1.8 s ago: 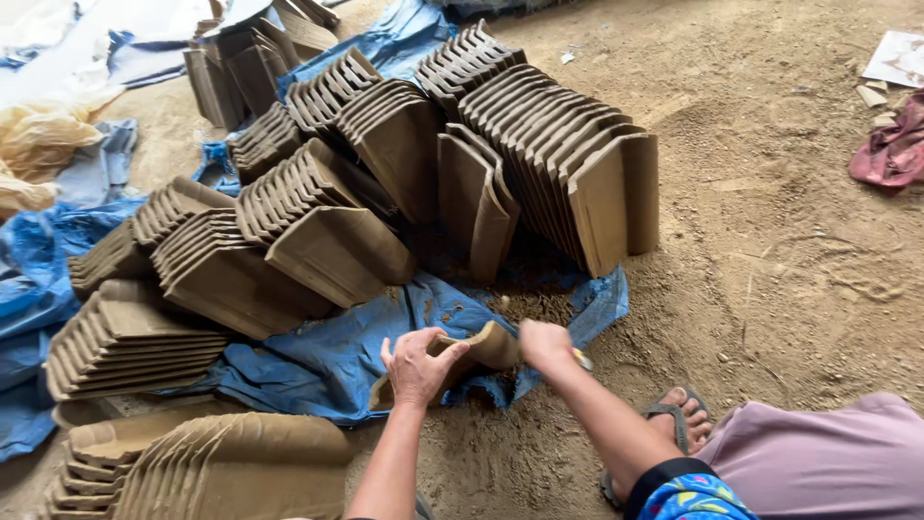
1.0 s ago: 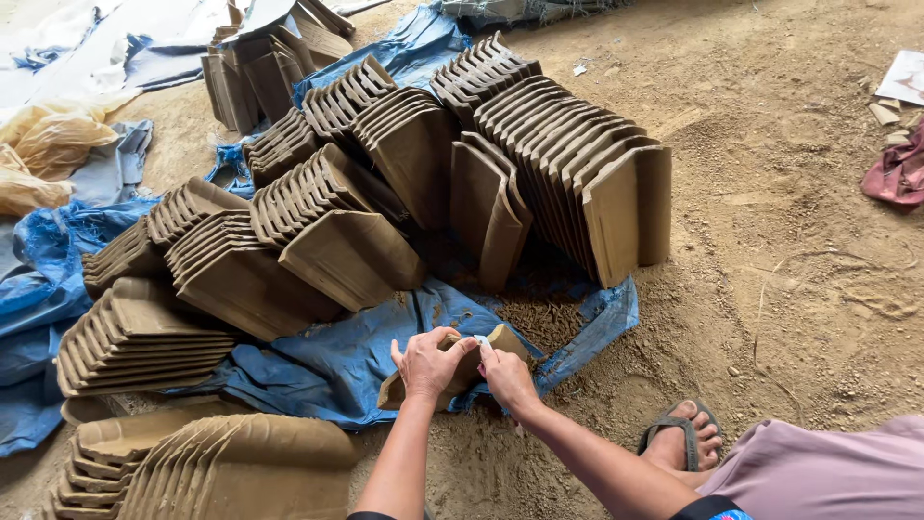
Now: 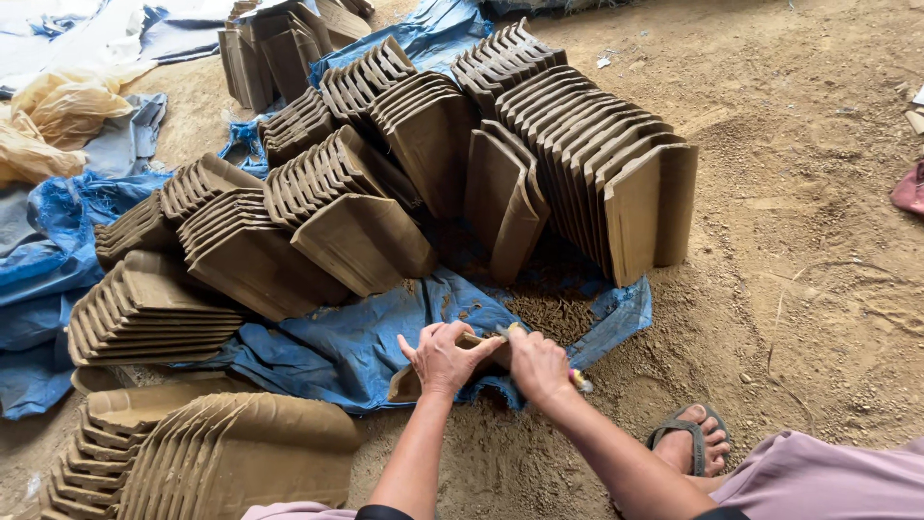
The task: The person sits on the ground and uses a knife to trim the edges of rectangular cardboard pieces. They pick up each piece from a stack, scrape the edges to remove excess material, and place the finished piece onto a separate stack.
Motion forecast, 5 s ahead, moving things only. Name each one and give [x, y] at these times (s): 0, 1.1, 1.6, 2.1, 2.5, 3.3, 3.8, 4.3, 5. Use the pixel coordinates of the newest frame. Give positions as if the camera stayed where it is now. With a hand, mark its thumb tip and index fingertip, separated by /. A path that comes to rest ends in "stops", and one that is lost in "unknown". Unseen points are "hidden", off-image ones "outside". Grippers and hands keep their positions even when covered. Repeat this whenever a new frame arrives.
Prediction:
small knife: [537, 352] [485, 353] [503, 372] [584, 400] [502, 371] [472, 346] [543, 377] [534, 372] [545, 308]
brown curved tile-shaped piece: [465, 367] [432, 368] [433, 369] [443, 369] [434, 371] [444, 363] [458, 363] [446, 392] [484, 344]
left hand: [498, 341]/[473, 338] [419, 356]/[398, 358] [413, 370]/[392, 368] [417, 370]/[398, 366] [422, 372]/[402, 367] [425, 357]/[404, 356] [426, 359]/[406, 356] [365, 367]/[399, 364] [452, 383]/[457, 356]
right hand: [519, 344]/[519, 344] [485, 356]/[485, 359] [487, 365]/[486, 368] [551, 378]/[553, 386] [473, 362]/[473, 371] [477, 354]/[471, 355] [532, 371]/[534, 375] [528, 371]/[531, 380] [543, 313]/[530, 314]

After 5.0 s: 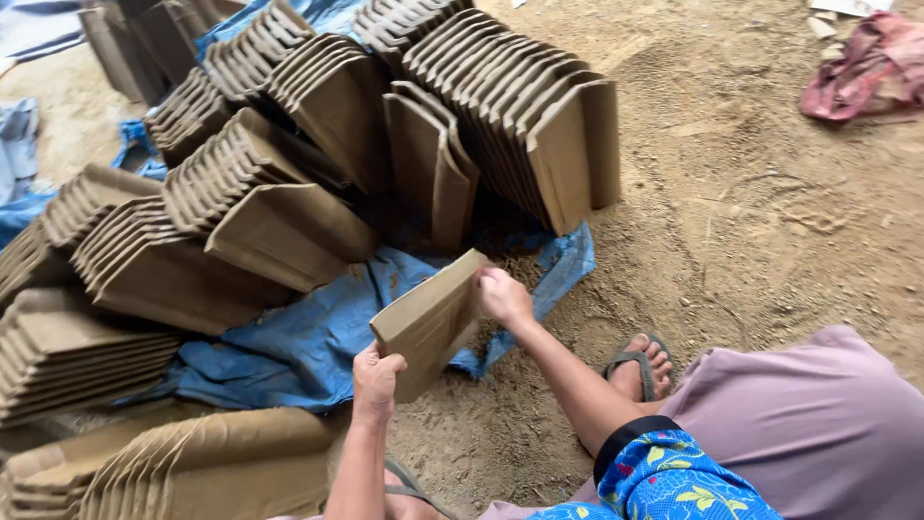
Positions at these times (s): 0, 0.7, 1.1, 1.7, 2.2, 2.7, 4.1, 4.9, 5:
small knife: [487, 273] [502, 293] [601, 307] [484, 314] [522, 275] [389, 376] hidden hidden hidden
brown curved tile-shaped piece: [430, 321] [432, 328] [449, 323] [448, 327] [448, 322] [448, 318] [384, 354] [384, 348] [385, 342]
left hand: [404, 366]/[405, 338] [386, 375]/[396, 351] [399, 368]/[413, 349] [411, 364]/[422, 354] [399, 370]/[412, 346] [414, 360]/[418, 341] [314, 365]/[311, 369] [313, 360]/[308, 365] [323, 351]/[302, 343]
right hand: [485, 279]/[473, 282] [485, 289]/[493, 294] [573, 291]/[570, 291] [458, 323]/[469, 317] [509, 280]/[518, 297] [368, 386]/[380, 413] [512, 343]/[507, 341] [480, 343]/[477, 336] [479, 339]/[478, 334]

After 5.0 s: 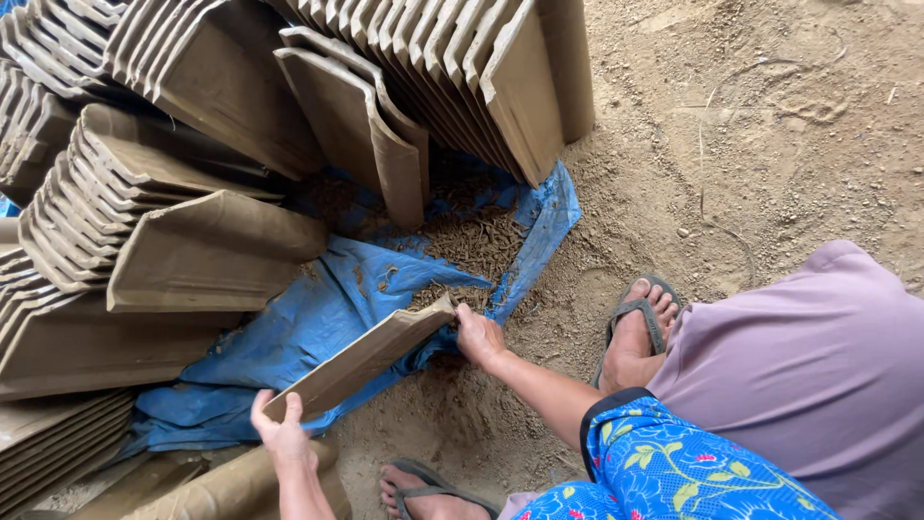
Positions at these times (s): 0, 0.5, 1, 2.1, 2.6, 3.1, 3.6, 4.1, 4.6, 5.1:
small knife: hidden [435, 310] [377, 346] [411, 283] [403, 255] [414, 226] [398, 265] [431, 214] [438, 221] [372, 291]
brown curved tile-shaped piece: [364, 361] [368, 356] [387, 359] [377, 349] [383, 336] [389, 319] [386, 327] [386, 317] [387, 316] [375, 348]
left hand: [295, 395]/[267, 392] [346, 384]/[321, 363] [373, 413]/[358, 385] [372, 370]/[360, 351] [379, 362]/[365, 342] [397, 356]/[383, 340] [389, 357]/[379, 340] [393, 360]/[381, 345] [393, 360]/[381, 345] [365, 368]/[357, 351]
right hand: [468, 328]/[465, 321] [422, 328]/[431, 322] [378, 343]/[389, 348] [422, 281]/[415, 281] [411, 252]/[411, 257] [423, 232]/[428, 232] [404, 262]/[408, 262] [432, 217]/[445, 221] [428, 228]/[450, 225] [362, 287]/[392, 311]

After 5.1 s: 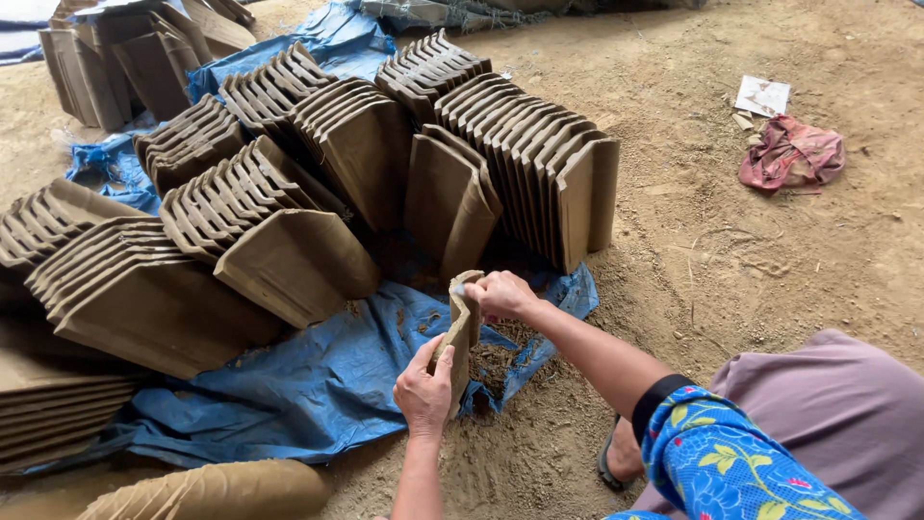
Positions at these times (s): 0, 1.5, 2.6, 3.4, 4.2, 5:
small knife: [466, 292] [472, 360] [500, 276] [462, 297] [401, 253] [288, 227]
brown curved tile-shaped piece: [459, 335] [477, 330] [465, 345] [414, 355] [335, 303] [279, 279]
left hand: [448, 349]/[442, 336] [478, 364]/[412, 323] [465, 381]/[439, 346] [368, 355]/[361, 362] [274, 326]/[287, 325] [215, 310]/[260, 318]
right hand: [462, 285]/[475, 312] [470, 354]/[492, 372] [496, 296]/[491, 284] [454, 310]/[455, 312] [389, 255]/[393, 266] [303, 238]/[286, 220]

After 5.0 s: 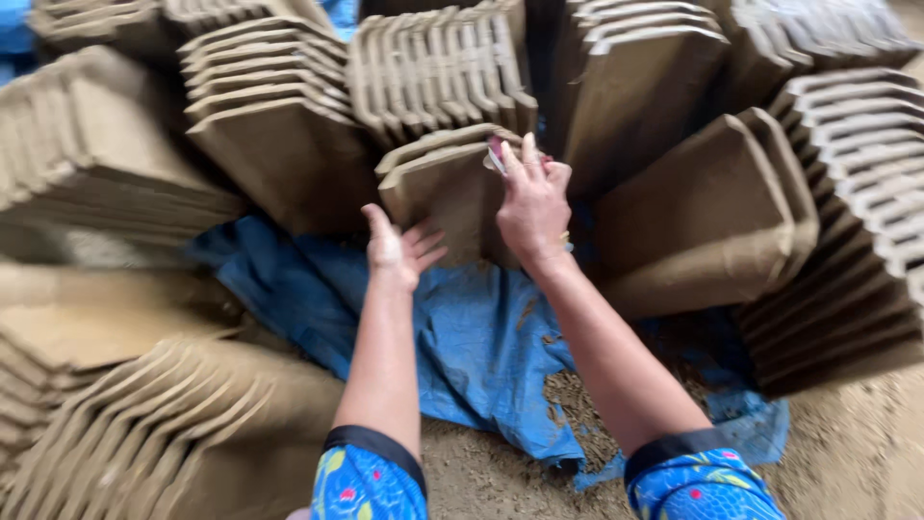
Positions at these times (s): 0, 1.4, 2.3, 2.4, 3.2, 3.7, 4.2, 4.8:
small knife: [501, 156] [285, 450] [427, 476] [507, 474] [707, 364] [682, 489] [628, 478] [635, 427]
brown curved tile-shaped piece: [448, 205] [470, 210] stops
brown curved tile-shaped piece: [260, 448] [247, 472] [365, 514] [433, 499] [589, 426] [587, 451] [618, 450] [610, 449]
left hand: [364, 204]/[399, 227] outside/[148, 504] outside outside/[370, 498] [616, 474]/[628, 431] [586, 480]/[581, 426] [632, 505]/[627, 444] [610, 488]/[611, 436]
right hand: [509, 180]/[505, 145] [276, 458]/[279, 453] [431, 487]/[449, 490] [510, 486]/[520, 491] [684, 385]/[691, 389] [681, 502]/[690, 503] [640, 503]/[635, 497] [658, 448]/[648, 435]

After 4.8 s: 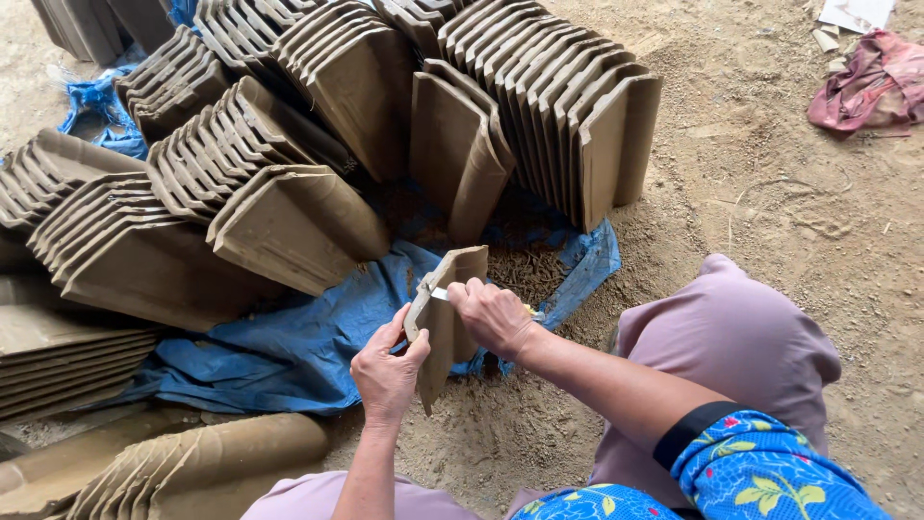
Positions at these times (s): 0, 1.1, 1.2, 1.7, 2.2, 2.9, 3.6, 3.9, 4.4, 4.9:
small knife: [452, 296] [453, 289] [455, 286] [470, 276] [497, 242] [417, 321] [467, 263] [432, 301] [484, 273] [453, 331]
brown curved tile-shaped piece: [448, 321] [455, 319] [457, 320] [460, 318] [471, 310] [441, 319] [439, 322] [436, 319] [420, 342] [423, 345]
left hand: [424, 335]/[405, 304] [442, 335]/[421, 304] [441, 336]/[419, 305] [440, 337]/[429, 307] [458, 332]/[445, 300] [412, 335]/[399, 310] [406, 339]/[396, 313] [405, 337]/[394, 311] [391, 340]/[377, 317] [441, 335]/[411, 325]
right hand: [473, 300]/[464, 296] [471, 296]/[469, 293] [474, 293]/[470, 292] [481, 278]/[484, 286] [513, 253]/[507, 256] [417, 318]/[439, 346] [467, 255]/[464, 288] [426, 293]/[437, 330] [492, 287]/[493, 295] [472, 342]/[467, 344]

